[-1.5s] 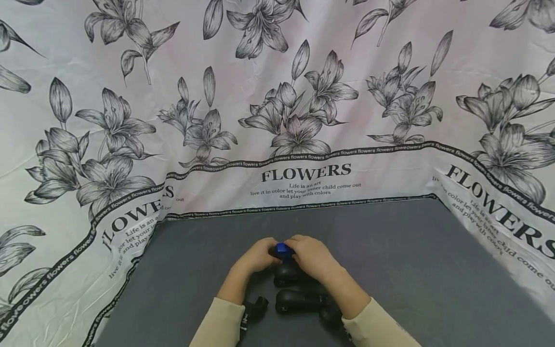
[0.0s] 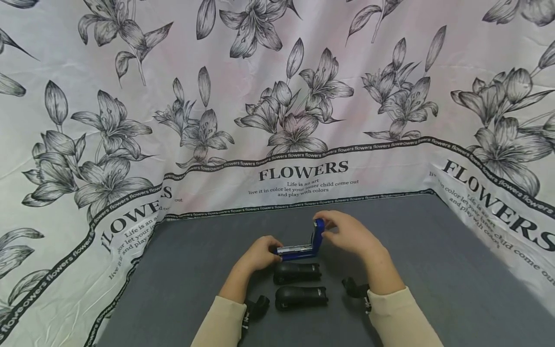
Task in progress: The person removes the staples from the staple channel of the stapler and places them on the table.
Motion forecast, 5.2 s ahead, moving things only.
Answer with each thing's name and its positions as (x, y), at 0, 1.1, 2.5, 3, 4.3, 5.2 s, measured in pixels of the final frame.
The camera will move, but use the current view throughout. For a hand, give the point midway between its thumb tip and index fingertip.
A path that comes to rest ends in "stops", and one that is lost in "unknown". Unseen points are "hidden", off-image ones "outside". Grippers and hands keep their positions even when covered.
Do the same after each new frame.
silver staple strip: hidden hidden hidden (295, 249) (290, 248) (310, 227)
right hand: (322, 226) (349, 239) (310, 247) (307, 253) (298, 244) (318, 225)

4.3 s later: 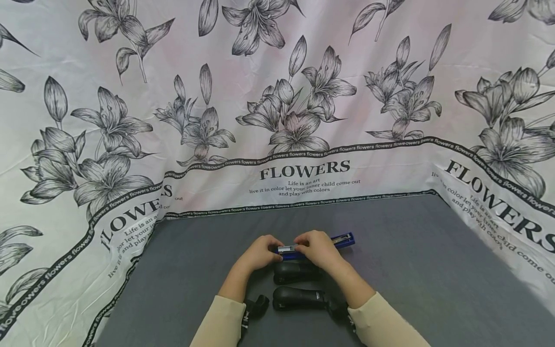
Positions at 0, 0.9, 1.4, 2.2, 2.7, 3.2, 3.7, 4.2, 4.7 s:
blue stapler: (297, 253) (308, 251) stops
silver staple strip: (290, 248) (311, 227) (329, 219) (360, 223) (366, 237) (366, 246) stops
right hand: (298, 244) (319, 225) (339, 217) (369, 222) (374, 236) (375, 244) (372, 236) (363, 225) (346, 221)

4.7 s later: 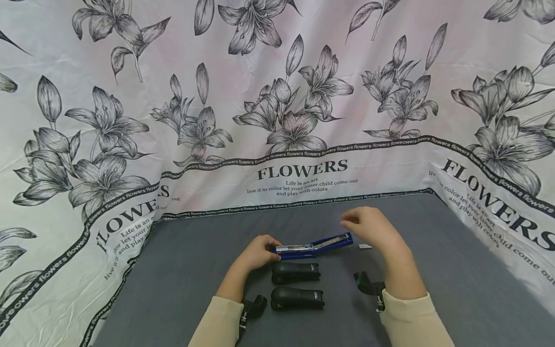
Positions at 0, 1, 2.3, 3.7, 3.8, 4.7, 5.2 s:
blue stapler: (310, 251) (297, 252) (327, 243) (327, 243) (327, 244) (310, 249) (312, 249)
silver staple strip: hidden (285, 248) (281, 248) (281, 247) (281, 247) (310, 229) (341, 219)
right hand: (344, 220) (302, 243) (289, 245) (288, 244) (289, 243) (319, 227) (349, 217)

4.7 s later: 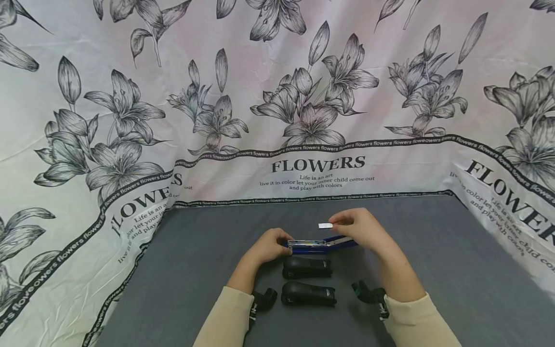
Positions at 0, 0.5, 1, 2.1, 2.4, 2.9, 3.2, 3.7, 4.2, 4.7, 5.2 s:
blue stapler: (322, 246) (324, 246) (325, 246) (328, 245) (327, 245) (326, 245) (327, 245) (326, 246) (329, 243) (340, 245) (340, 245)
black stapler: (307, 268) (307, 268) (307, 268) (307, 268) (307, 268) (307, 268) (307, 268) (307, 268) (296, 267) stops
silver staple strip: (325, 226) (359, 217) (387, 220) (401, 245) stops
left hand: (297, 245) (297, 246) (297, 246) (297, 246) (297, 246) (298, 246) (297, 246) (298, 246) (297, 246) (288, 266) (293, 275)
right hand: (334, 224) (366, 215) (394, 220) (412, 244) (413, 245) (399, 230) (377, 226) (339, 235) (301, 262) stops

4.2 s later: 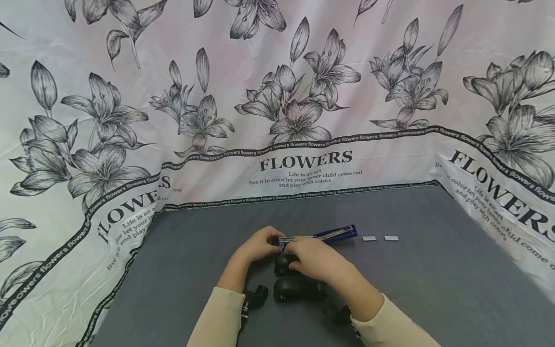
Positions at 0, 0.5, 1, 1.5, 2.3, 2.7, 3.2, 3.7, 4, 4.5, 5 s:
black stapler: (286, 264) (283, 262) (284, 261) (302, 261) (316, 262) (316, 262) (313, 264) (301, 266) (299, 266) (295, 265) (311, 264)
silver staple strip: hidden hidden hidden hidden hidden hidden hidden (298, 262) (297, 262) (294, 259) (304, 250)
left hand: (288, 243) (280, 263) (285, 271) (288, 269) stops
right hand: (292, 259) (290, 261) (291, 260) (306, 241) (358, 252) (352, 248) (326, 248) (308, 267) (306, 264) (300, 257) (311, 247)

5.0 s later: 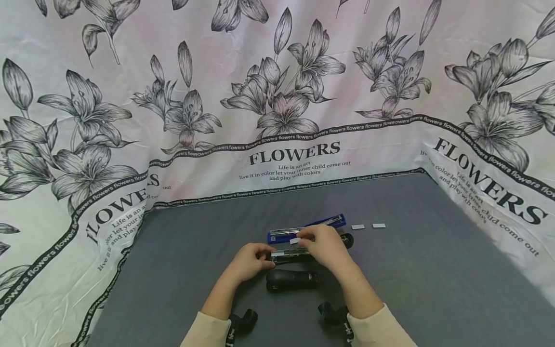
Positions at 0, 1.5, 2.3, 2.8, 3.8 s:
black stapler: (304, 254) (309, 252) (309, 253) (309, 253) (287, 257)
silver staple strip: (295, 241) (368, 245) (360, 252) stops
right hand: (301, 238) (375, 244) (368, 244) (350, 224) (293, 251)

